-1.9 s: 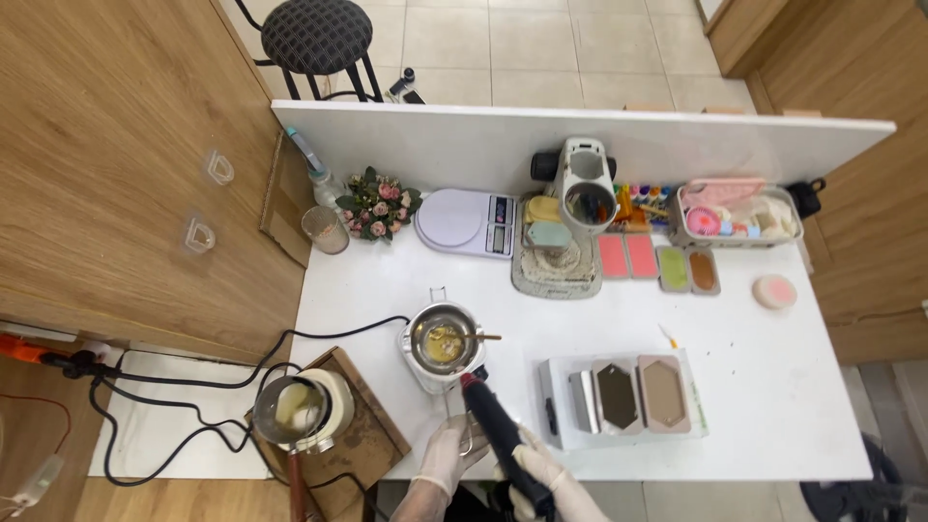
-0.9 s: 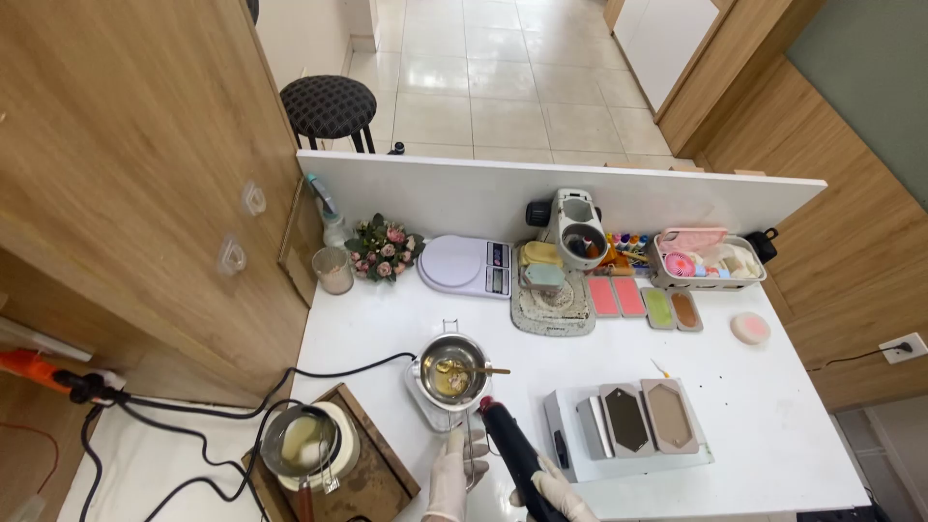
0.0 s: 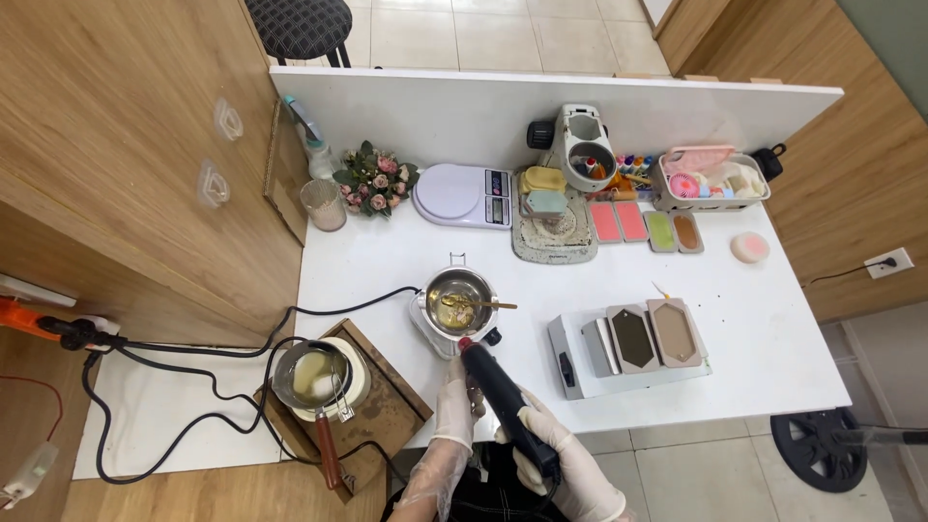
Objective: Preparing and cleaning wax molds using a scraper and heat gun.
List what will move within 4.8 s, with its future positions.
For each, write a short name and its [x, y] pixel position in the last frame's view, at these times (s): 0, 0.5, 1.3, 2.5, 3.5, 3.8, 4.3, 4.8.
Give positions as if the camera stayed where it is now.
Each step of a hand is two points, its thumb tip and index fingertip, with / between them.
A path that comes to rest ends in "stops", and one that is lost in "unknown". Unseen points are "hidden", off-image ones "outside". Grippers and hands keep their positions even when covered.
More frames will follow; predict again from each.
black heat gun with red nozzle: [508, 406] [533, 400] [551, 402] [552, 388] [543, 382] [543, 380] [542, 373] [541, 369]
left hand: [455, 354]/[477, 364] [451, 359]/[469, 369] [420, 344]/[425, 335] [419, 337]/[420, 326] stops
right hand: [529, 411]/[507, 387] [555, 407]/[527, 387] [584, 410]/[549, 391] [582, 398]/[550, 375] [577, 391]/[545, 369] [574, 387]/[542, 367] [574, 381]/[541, 362] [574, 379]/[542, 360]

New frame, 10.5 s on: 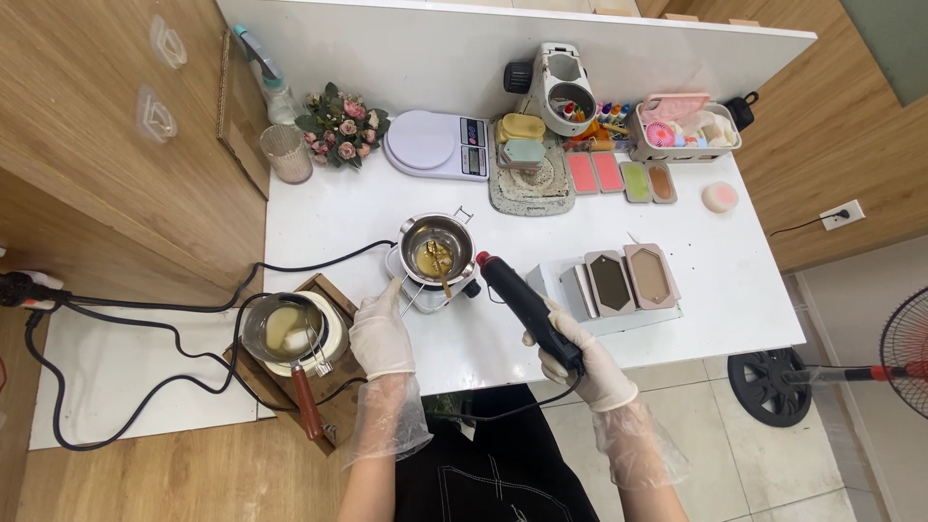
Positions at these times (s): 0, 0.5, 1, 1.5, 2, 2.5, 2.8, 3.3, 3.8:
black heat gun with red nozzle: [529, 312] [526, 318] [524, 327] [529, 323] [516, 335] [514, 329] [521, 322] stops
left hand: [395, 300]/[398, 282] [397, 299]/[399, 281] [398, 300]/[400, 279] [402, 302]/[403, 280] [410, 303]/[407, 286] [415, 309]/[416, 296] stops
right hand: [558, 317]/[527, 298] [562, 322]/[524, 306] [559, 325]/[525, 310] [560, 323]/[527, 307] [544, 339]/[512, 323] [544, 328]/[513, 313] [547, 322]/[520, 306] [548, 319]/[526, 300] [542, 317]/[523, 299]

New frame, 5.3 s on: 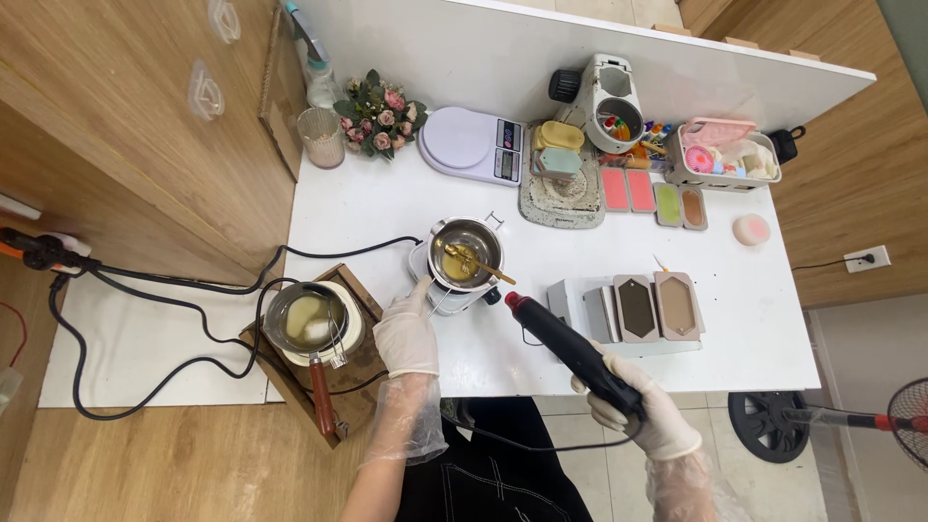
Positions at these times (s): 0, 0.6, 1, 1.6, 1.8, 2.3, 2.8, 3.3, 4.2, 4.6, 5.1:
black heat gun with red nozzle: [573, 352] [565, 336] [562, 336] [539, 348] [542, 345] [536, 351] [530, 358] [530, 358] [514, 359] [518, 355] [532, 348]
left hand: [421, 303]/[427, 279] [415, 306]/[426, 278] [413, 308]/[425, 278] [429, 309]/[428, 290] [437, 311]/[434, 296] [452, 320]/[451, 314] [457, 322]/[482, 333] [458, 321]/[492, 338] [467, 323]/[489, 331] [470, 326]/[496, 330] [476, 328]/[506, 342]
right hand: [618, 352]/[574, 339] [607, 339]/[564, 328] [603, 339]/[562, 324] [578, 350]/[541, 330] [575, 348]/[541, 328] [565, 348]/[538, 330] [556, 358]/[532, 338] [550, 364]/[532, 342] [538, 370]/[526, 344] [539, 368]/[529, 341] [551, 353]/[541, 336]

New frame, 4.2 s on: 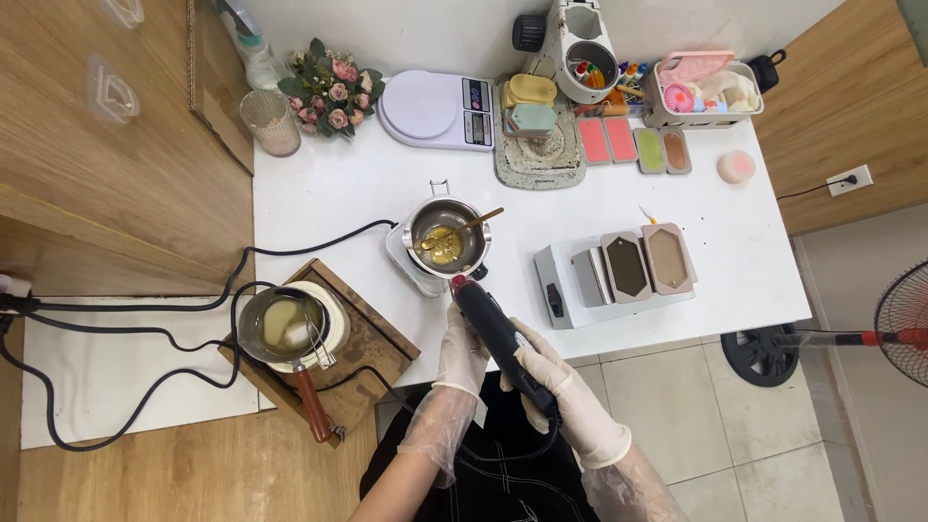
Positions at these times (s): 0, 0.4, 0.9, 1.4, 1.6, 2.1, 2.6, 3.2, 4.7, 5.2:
black heat gun with red nozzle: [502, 341] [505, 337] [519, 328] [509, 333] [525, 322] [516, 318] [519, 309] [508, 315] [519, 305] [540, 290]
left hand: [452, 304]/[475, 308] [455, 306]/[482, 306] [462, 307]/[494, 318] [464, 313]/[493, 327] [465, 313]/[501, 321] [463, 311]/[495, 320] [460, 311]/[500, 317] [463, 312]/[497, 321] [464, 312]/[502, 315] [461, 312]/[503, 315]
right hand: [527, 351]/[513, 322] [527, 350]/[516, 320] [538, 333]/[527, 312] [537, 328]/[519, 313] [544, 316]/[526, 303] [539, 308]/[517, 299] [537, 296]/[512, 295] [531, 296]/[503, 297] [541, 288]/[516, 287] [560, 277]/[534, 275]

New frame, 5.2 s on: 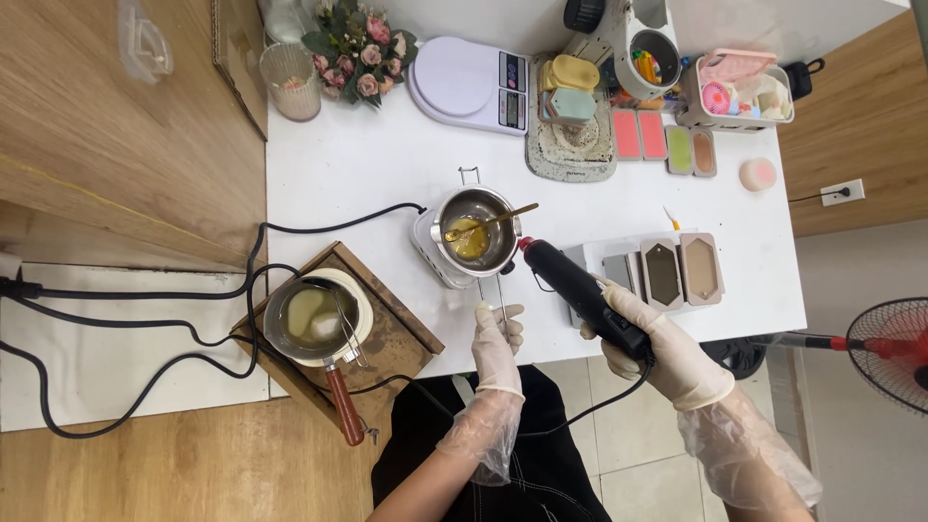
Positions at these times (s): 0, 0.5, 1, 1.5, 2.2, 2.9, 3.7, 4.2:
black heat gun with red nozzle: [584, 299] [585, 295] [583, 320] [523, 389] [450, 500] outside outside hidden
steel melting pot with wire handle: [476, 231] [478, 232] [468, 242] [427, 248] stops
left hand: [479, 304]/[522, 311] [449, 305]/[488, 318] [405, 305]/[423, 309] [327, 323]/[344, 320] [347, 445]/[369, 431] outside outside outside/[176, 517]
right hand: [614, 290]/[575, 280] [620, 287]/[576, 275] [611, 321]/[567, 301] [559, 409]/[514, 369] [483, 513]/[434, 460] outside [402, 454]/[389, 422] [489, 471]/[472, 425]

